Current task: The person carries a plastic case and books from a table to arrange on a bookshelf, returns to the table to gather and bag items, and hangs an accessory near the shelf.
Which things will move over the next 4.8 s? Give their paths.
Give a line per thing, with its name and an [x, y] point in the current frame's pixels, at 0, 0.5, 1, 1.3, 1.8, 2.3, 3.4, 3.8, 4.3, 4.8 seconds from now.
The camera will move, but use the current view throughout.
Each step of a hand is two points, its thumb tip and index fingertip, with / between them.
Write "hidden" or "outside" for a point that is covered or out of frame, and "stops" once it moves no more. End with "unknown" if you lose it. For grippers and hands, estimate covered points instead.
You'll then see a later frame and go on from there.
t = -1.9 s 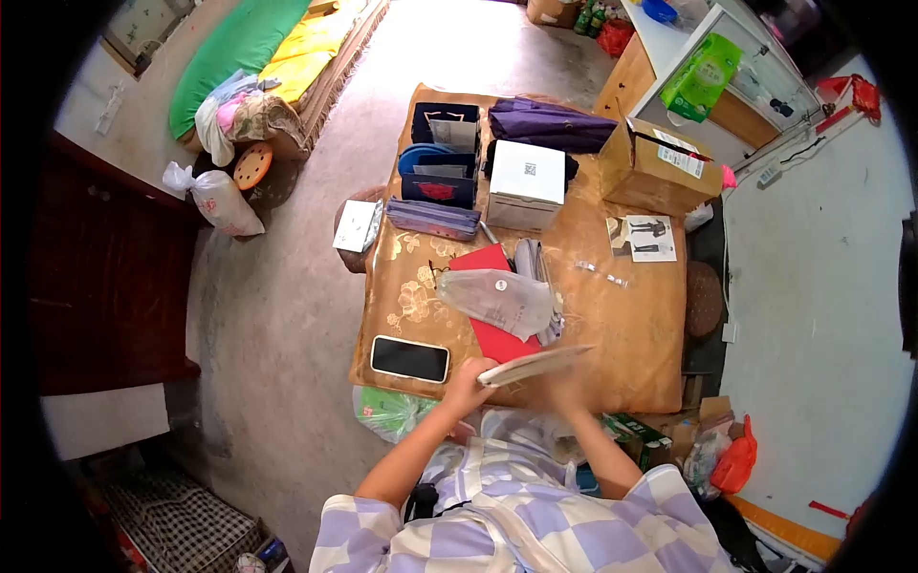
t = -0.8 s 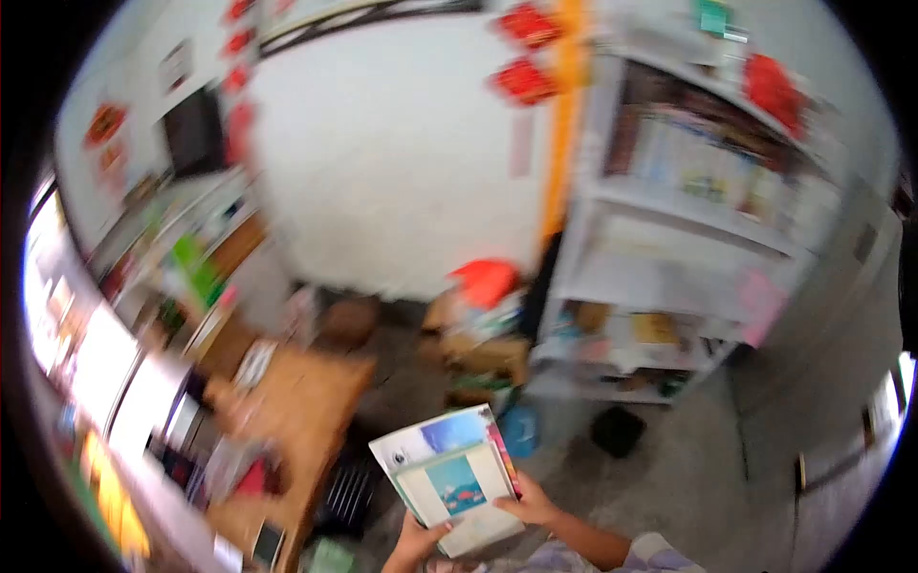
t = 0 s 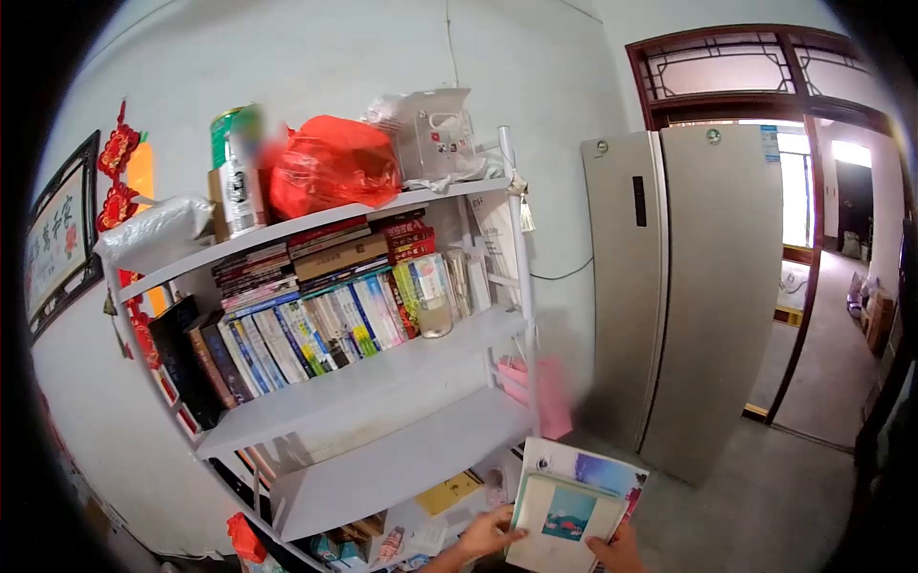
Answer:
cream notebook with teal picture: [565, 524] [556, 370] [516, 303] [513, 265] hidden hidden [472, 239] [472, 245] [468, 251] [468, 252]
green illustrated notebook: hidden hidden [511, 294] [523, 257] hidden hidden hidden [475, 245] [476, 255] [528, 274]
office notepad and colorful sketchbook stack: [585, 484] [574, 350] [521, 288] [541, 253] [464, 237] [458, 240] [485, 236] [490, 240] [492, 245] [564, 236]
left hand: [519, 532]/[520, 515] [457, 265]/[470, 248] [455, 263]/[458, 249] [451, 251]/[457, 244] [454, 245]/[450, 230] [455, 230]/[445, 221] [468, 230]/[459, 220] [473, 240]/[463, 221] [461, 246]/[461, 234] [456, 246]/[454, 239]
right hand: [590, 539]/[594, 522] [572, 390]/[574, 380] [536, 322]/[536, 310] [522, 298]/[526, 284] [477, 261]/[480, 245] [470, 268]/[471, 254] [474, 265]/[479, 254] [470, 277]/[476, 272] [480, 279]/[481, 278] [550, 293]/[560, 281]

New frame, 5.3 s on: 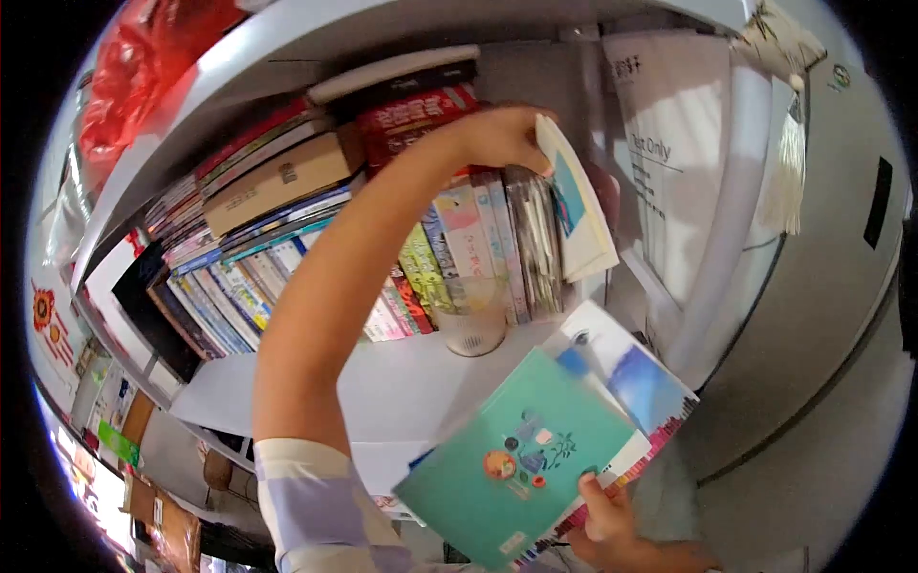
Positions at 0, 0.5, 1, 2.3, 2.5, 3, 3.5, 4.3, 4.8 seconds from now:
cream notebook with teal picture: [575, 201] [571, 204] [563, 191] [566, 247] [593, 243] [593, 243] [593, 243] hidden hidden
green illustrated notebook: [516, 458] [500, 399] [495, 398] [495, 398] [495, 398] [496, 396] [474, 378] [648, 372] [663, 272]
office notepad and colorful sketchbook stack: [620, 390] [586, 382] [508, 409] stops
left hand: [551, 174]/[559, 148] [550, 178]/[553, 155] [548, 168]/[547, 148] [561, 202]/[553, 176] [560, 187]/[555, 165] [448, 402]/[429, 370] [405, 381]/[394, 370] [544, 339]/[568, 322] [543, 186]/[555, 180]
right hand: [580, 476]/[580, 456] [522, 442]/[506, 443] [581, 325]/[644, 257] [572, 268]/[568, 262] [668, 457]/[657, 440] [762, 545]/[800, 527] [664, 471]/[648, 467] [633, 432]/[639, 405] [636, 331]/[651, 294]

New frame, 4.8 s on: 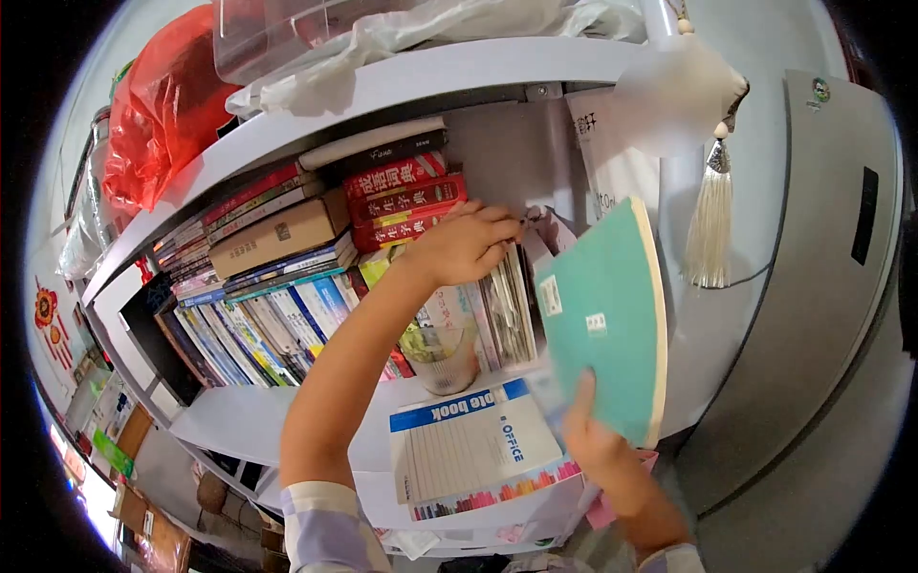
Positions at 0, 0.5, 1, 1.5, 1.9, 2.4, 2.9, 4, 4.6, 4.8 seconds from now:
green illustrated notebook: [605, 324] [543, 196] [542, 226] [517, 242] [492, 254] [503, 260] [507, 252] [529, 268] [531, 281] [527, 291]
left hand: [499, 248]/[512, 241] [496, 243]/[508, 237] [493, 240]/[510, 235] [501, 245]/[493, 236] [502, 259]/[495, 228] [514, 241]/[520, 209] [522, 225]/[522, 204] [541, 225]/[540, 213] [539, 231]/[526, 223] [539, 245]/[519, 230]
right hand: [578, 379]/[593, 345] [541, 253]/[556, 209] [544, 275]/[556, 238] [519, 312]/[528, 262] [503, 307]/[503, 260] [496, 294]/[516, 245] [523, 294]/[538, 264] [527, 314]/[541, 296] [534, 325]/[539, 313] [534, 326]/[532, 323]

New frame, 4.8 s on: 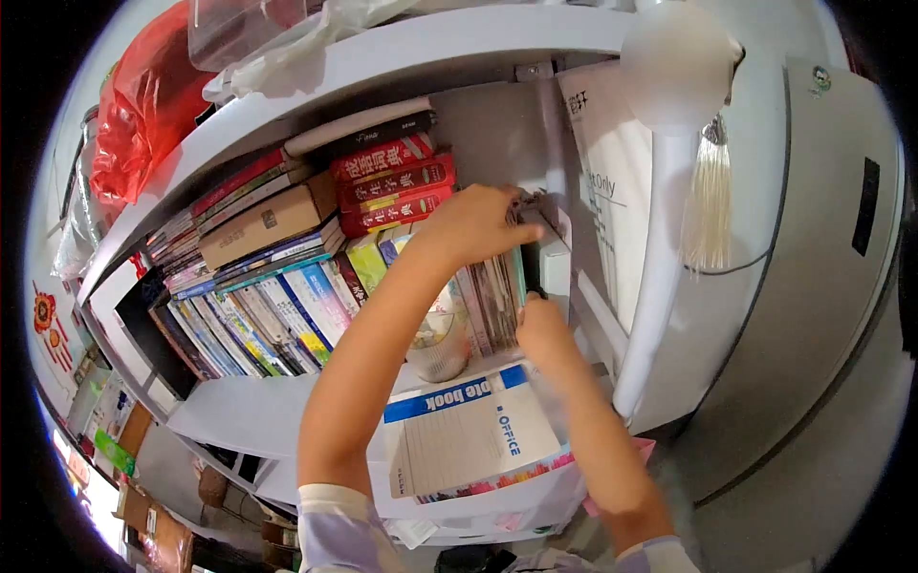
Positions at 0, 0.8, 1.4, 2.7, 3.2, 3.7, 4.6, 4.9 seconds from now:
green illustrated notebook: [519, 275] [525, 293] [524, 270] stops
office notepad and colorful sketchbook stack: [473, 433] [473, 433] [470, 430] [446, 489] [241, 457] [152, 255] [114, 293] hidden
left hand: [531, 227]/[511, 211] [513, 262]/[507, 221] [436, 491]/[452, 459] [420, 531]/[433, 529] [236, 489]/[257, 438] [152, 252]/[170, 232] outside unknown
right hand: [528, 311]/[526, 309] [530, 305]/[526, 304] [537, 469]/[512, 440] [510, 494]/[507, 476] [279, 489]/[261, 466] [179, 254]/[178, 234] [167, 407]/[170, 402] outside

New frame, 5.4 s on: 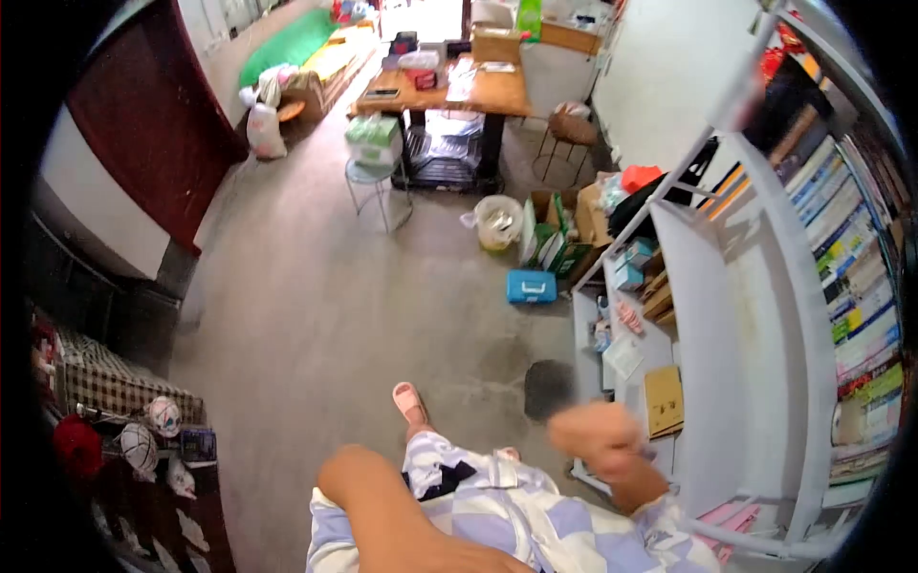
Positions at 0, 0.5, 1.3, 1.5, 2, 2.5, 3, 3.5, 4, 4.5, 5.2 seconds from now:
translucent drawstring bag: [419, 60] [419, 60] [419, 60] [419, 60] [419, 60] [420, 59] [429, 36] [413, 45] [418, 64] [410, 63] [464, 59]

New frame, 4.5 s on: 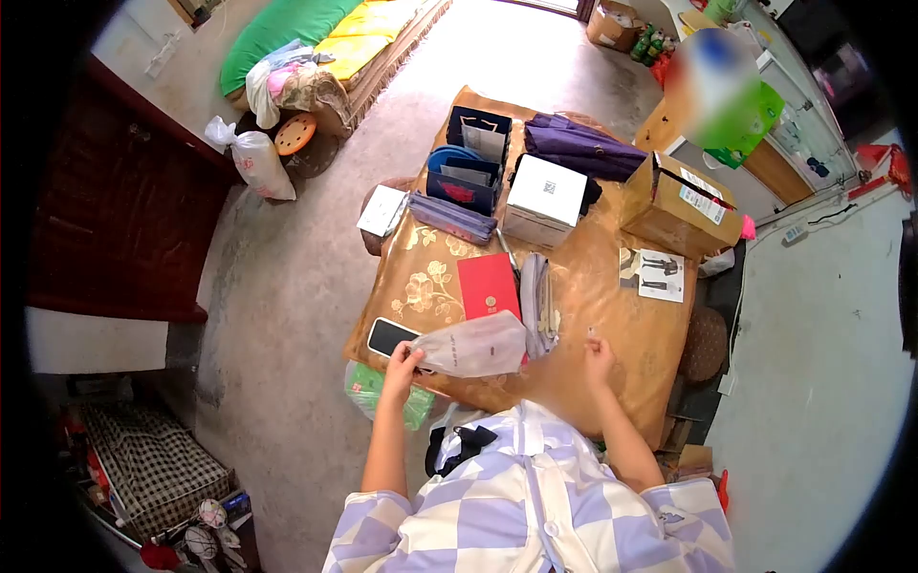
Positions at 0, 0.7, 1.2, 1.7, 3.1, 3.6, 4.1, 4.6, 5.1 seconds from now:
translucent drawstring bag: [470, 347] [605, 320] [599, 301] [600, 297] [507, 367] [315, 430] [346, 546] [276, 533] [196, 365]
red rectangular box: [489, 291] [489, 291] [490, 311] stops
smartphone in white case: [393, 340] [393, 340] [393, 340] [393, 340] [393, 340] [393, 340] [400, 346] [420, 329] [398, 332]
small clear plastic strip: [591, 332] [588, 363] [588, 363] [588, 363] [588, 363] [588, 363] [588, 363] hidden hidden
left hand: [422, 350]/[420, 349] [443, 349]/[444, 346] [481, 330]/[474, 325] [448, 346]/[441, 323] [443, 373]/[441, 353] [313, 475]/[309, 472] [354, 567]/outside [279, 546]/[277, 550] [199, 386]/[195, 384]
right hand: [585, 342]/[593, 339] [622, 338]/[610, 338] [575, 353]/[576, 361] [588, 334]/[605, 328] [575, 359]/[587, 341] [509, 370]/[510, 344] [417, 395]/[415, 356] [398, 365]/[428, 345] [380, 334]/[395, 318]

